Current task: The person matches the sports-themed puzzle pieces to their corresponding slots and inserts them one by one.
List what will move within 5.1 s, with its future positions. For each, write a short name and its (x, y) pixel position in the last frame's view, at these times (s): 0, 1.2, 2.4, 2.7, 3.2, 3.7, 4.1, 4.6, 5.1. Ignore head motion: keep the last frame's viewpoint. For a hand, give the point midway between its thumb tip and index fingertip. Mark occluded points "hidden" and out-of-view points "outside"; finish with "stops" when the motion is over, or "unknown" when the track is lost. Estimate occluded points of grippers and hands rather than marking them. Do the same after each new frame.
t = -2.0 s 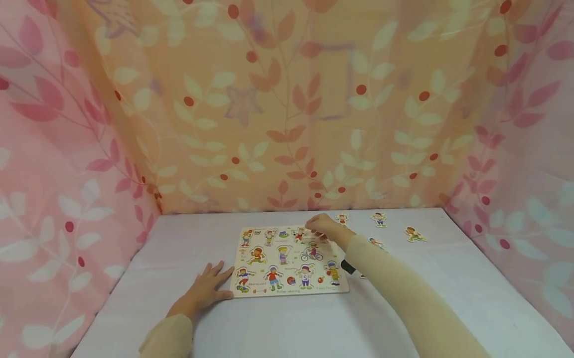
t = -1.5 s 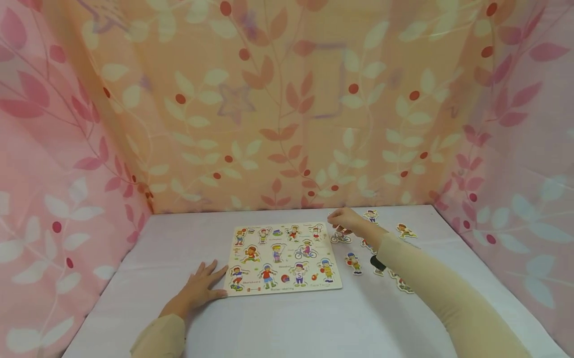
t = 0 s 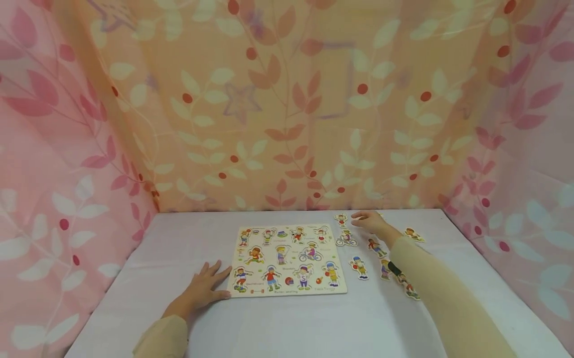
small puzzle piece of child in red shorts: (342, 221) (342, 221) (342, 221) (337, 226) (326, 231) (322, 234) stops
right hand: (351, 221) (338, 221) (340, 225) (335, 228) (325, 230) (321, 236) (321, 237) (343, 224) (381, 223)

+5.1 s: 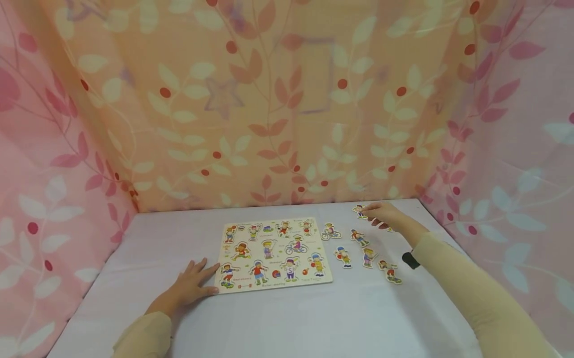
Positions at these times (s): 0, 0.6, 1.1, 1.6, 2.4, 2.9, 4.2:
right hand: (362, 214) (385, 218) (401, 222) (401, 224) (397, 225) (396, 226) (393, 223)

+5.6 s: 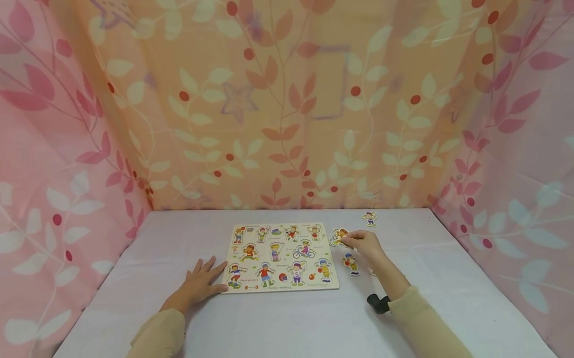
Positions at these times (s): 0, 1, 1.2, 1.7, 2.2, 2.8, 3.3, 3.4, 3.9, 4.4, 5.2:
running child puzzle piece: (341, 237) (307, 244) (298, 245) (281, 248) (265, 252) (251, 252) stops
right hand: (343, 240) (306, 245) (298, 247) (280, 250) (264, 253) (249, 254) (248, 255) (251, 253) (267, 244) (280, 238) (307, 237)

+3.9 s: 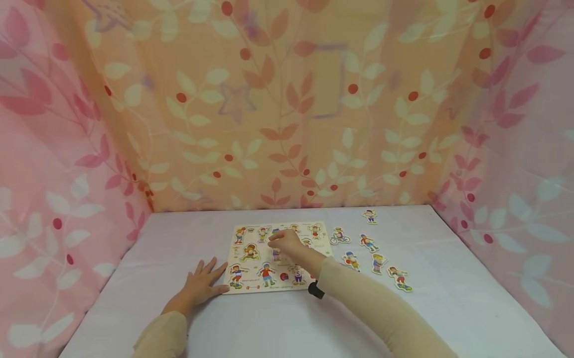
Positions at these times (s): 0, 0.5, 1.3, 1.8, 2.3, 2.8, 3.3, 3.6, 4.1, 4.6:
right hand: (267, 244) (281, 238) (307, 235) (320, 238) (337, 245) (354, 252) (368, 258) (375, 261) (380, 262) (378, 266)

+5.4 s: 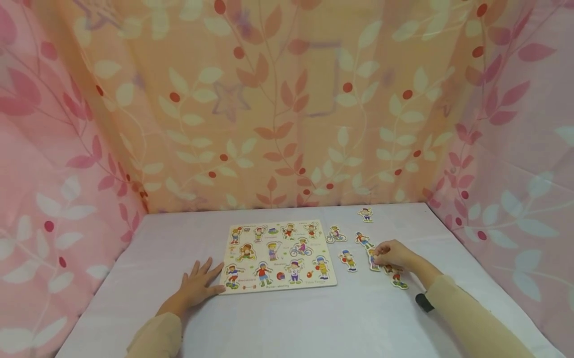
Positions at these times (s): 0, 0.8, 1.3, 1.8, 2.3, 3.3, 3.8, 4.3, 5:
puzzle piece of blond golfer in purple: (373, 259) (364, 256) (346, 253) (333, 250) (319, 250) (293, 247) (282, 252) (276, 251) (274, 250)
right hand: (374, 262) (364, 258) (347, 255) (333, 252) (318, 251) (292, 248) (281, 251) (275, 252) (270, 253)

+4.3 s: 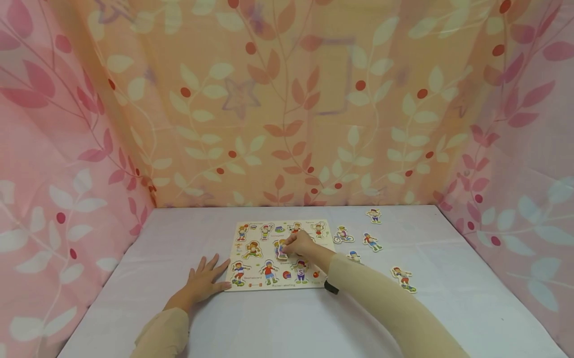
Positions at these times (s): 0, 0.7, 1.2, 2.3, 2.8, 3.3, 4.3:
right hand: (281, 250) (277, 252) (277, 248) (338, 223) (340, 229) (342, 233) (342, 238)

